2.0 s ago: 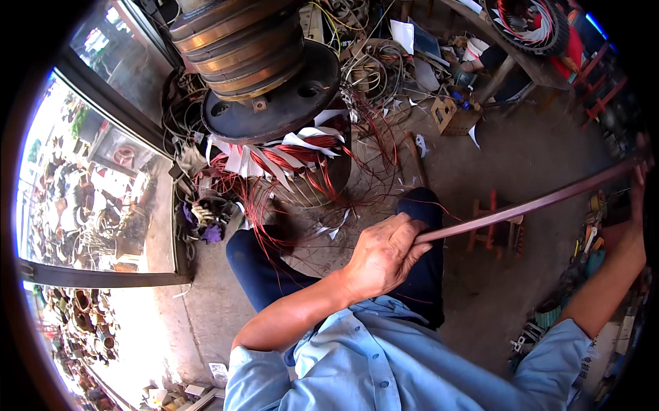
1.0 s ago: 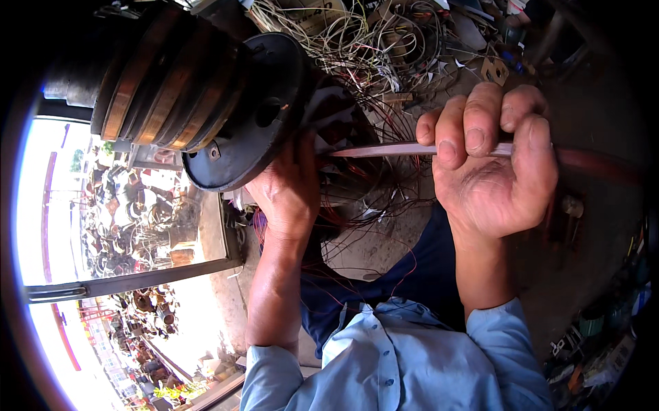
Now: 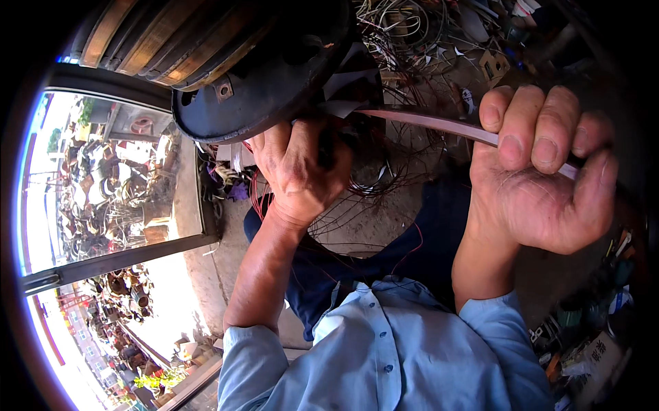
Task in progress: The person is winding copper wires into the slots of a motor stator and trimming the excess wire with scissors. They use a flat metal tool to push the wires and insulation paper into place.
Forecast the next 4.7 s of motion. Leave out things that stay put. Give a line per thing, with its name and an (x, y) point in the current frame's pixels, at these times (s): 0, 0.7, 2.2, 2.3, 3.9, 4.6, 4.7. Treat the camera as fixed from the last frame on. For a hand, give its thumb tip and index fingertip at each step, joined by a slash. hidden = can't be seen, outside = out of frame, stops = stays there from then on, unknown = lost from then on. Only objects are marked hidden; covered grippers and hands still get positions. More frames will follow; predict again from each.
long flat reddish-brown tool: (505, 142) (503, 96) (479, 53) (486, 55) (537, 217) hidden hidden
left hand: (325, 136)/(325, 118) (330, 135)/(330, 113) (337, 138)/(333, 121) (337, 138)/(332, 120) (283, 111)/(274, 100) (313, 112)/(312, 96) (314, 110)/(313, 96)
right hand: (617, 175)/(585, 155) (575, 34)/outside (453, 4)/(474, 13) (464, 4)/(487, 19) (537, 210)/(546, 207) (349, 103)/(353, 86) (352, 100)/(356, 88)

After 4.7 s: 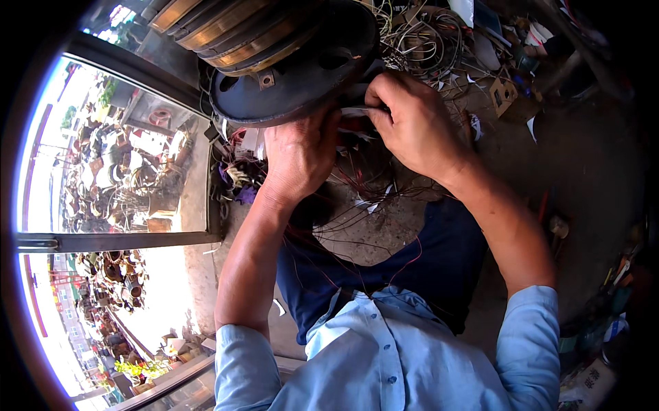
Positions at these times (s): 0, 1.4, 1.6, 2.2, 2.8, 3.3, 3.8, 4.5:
left hand: (335, 116)/(335, 103) (345, 120)/(342, 112) (349, 123)/(347, 113) (349, 127)/(347, 114) (345, 114)/(343, 106) (341, 124)/(342, 116) (345, 122)/(329, 114) (323, 101)/(314, 106)
right hand: (369, 110)/(373, 100) (393, 123)/(383, 119) (393, 123)/(384, 120) (385, 129)/(378, 125) (382, 117)/(384, 114) (381, 122)/(386, 121) (377, 117)/(377, 109) (361, 120)/(370, 108)

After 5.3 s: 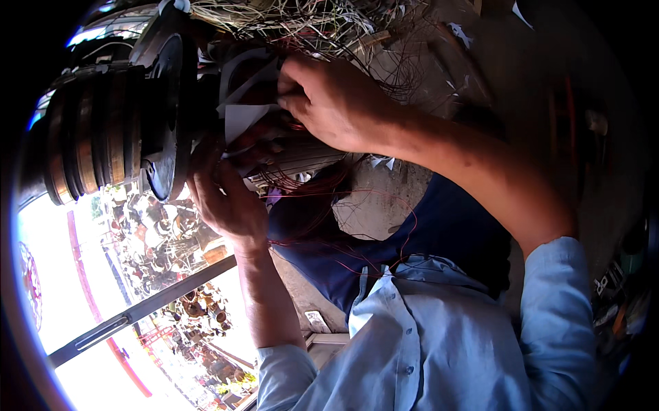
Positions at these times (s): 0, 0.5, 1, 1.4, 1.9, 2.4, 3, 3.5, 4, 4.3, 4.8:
motor rotor with copper windings: (180, 121) (198, 115) (223, 97) (249, 88) (231, 106) (197, 141) stops
left hand: (223, 160)/(217, 142) (137, 188)/(140, 169) (155, 144)/(146, 134) (148, 134)/(141, 126) (175, 184)/(170, 175) (245, 142)/(223, 125) (252, 148)/(217, 133) (268, 176)/(253, 178) (247, 154)/(222, 130) (249, 154)/(230, 137) (248, 149)/(240, 137)
right hand: (284, 104)/(288, 93) (204, 6)/(209, 15) (156, 29)/(161, 40) (171, 26)/(176, 37) (214, 11)/(220, 15) (302, 128)/(289, 123) (290, 137)/(292, 134) (290, 135)/(291, 135) (288, 136)/(280, 133) (255, 149)/(240, 141) (286, 135)/(269, 128)

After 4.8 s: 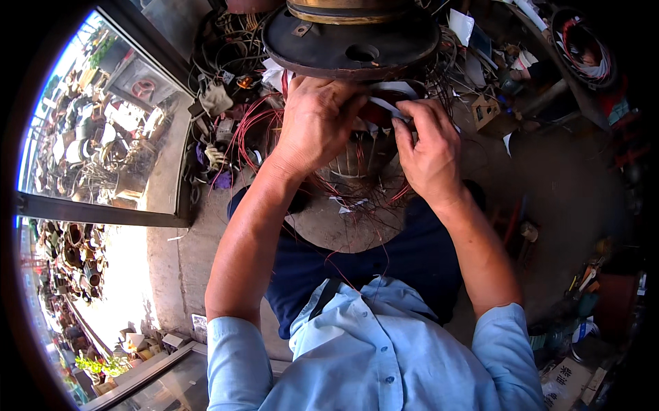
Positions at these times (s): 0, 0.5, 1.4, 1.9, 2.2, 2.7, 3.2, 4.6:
motor rotor with copper windings: (350, 57) (350, 57) (350, 57) (350, 57) (350, 57) (350, 57) (350, 57) (355, 40)
left hand: (359, 102)/(363, 90) (361, 98)/(364, 91) (369, 92)/(368, 84) (364, 99)/(363, 88) (358, 97)/(356, 83) (385, 117)/(386, 83) (355, 94)/(364, 70) (361, 94)/(364, 85)
right hand: (395, 118)/(398, 104) (399, 119)/(402, 113) (395, 133)/(404, 116) (388, 161)/(393, 152) (377, 165)/(381, 161) (377, 166)/(381, 140) (360, 154)/(363, 149) (401, 94)/(403, 87)

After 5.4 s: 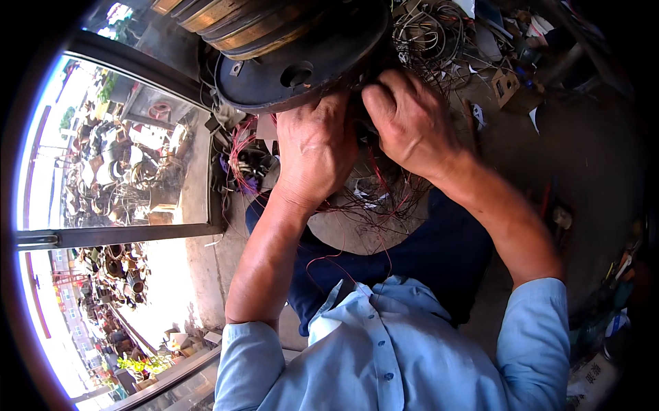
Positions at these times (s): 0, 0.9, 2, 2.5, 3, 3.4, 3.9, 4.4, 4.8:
motor rotor with copper windings: (304, 64) (303, 68) (310, 52) (313, 53) (303, 54) (308, 47) (310, 47) (318, 48) (334, 42)
left hand: (342, 112)/(349, 89) (339, 135)/(342, 108) (346, 137)/(340, 94) (339, 117)/(332, 93) (316, 113)/(311, 98) (353, 112)/(350, 71) (355, 105)/(357, 64) (364, 97)/(366, 60) (374, 95)/(370, 59)
right hand: (369, 109)/(372, 101) (383, 134)/(380, 98) (406, 143)/(406, 115) (406, 109)/(406, 91) (390, 102)/(385, 81) (384, 104)/(384, 88) (403, 97)/(404, 81) (397, 97)/(395, 86) (403, 85)/(406, 81)

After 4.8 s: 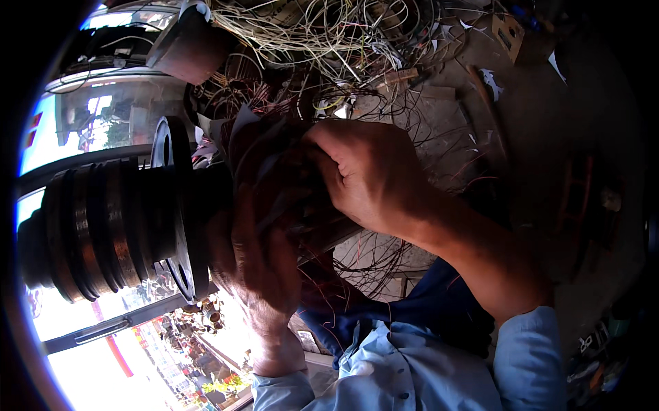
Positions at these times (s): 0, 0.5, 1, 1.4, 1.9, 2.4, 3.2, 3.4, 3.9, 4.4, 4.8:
motor rotor with copper windings: (191, 211) (190, 207) (190, 207) (188, 208) (206, 203) (214, 212) (201, 217) (210, 218) (223, 164) (224, 155) (212, 171)
left hand: (268, 227)/(244, 183) (267, 228)/(239, 184) (269, 231)/(231, 195) (282, 225)/(238, 181) (312, 265)/(286, 230) (268, 268)/(239, 259) (254, 269)/(225, 255) (225, 240)/(207, 219) (221, 216)/(217, 189) (206, 215)/(207, 188) (187, 227)/(195, 198)
right hand: (321, 160)/(321, 154) (318, 233)/(309, 202) (323, 241)/(306, 205) (333, 218)/(306, 189) (376, 171)/(354, 148) (277, 257)/(244, 238) (258, 247)/(240, 232) (253, 250)/(238, 234) (238, 252)/(226, 228) (500, 217)/(512, 200) (586, 247)/(589, 248)

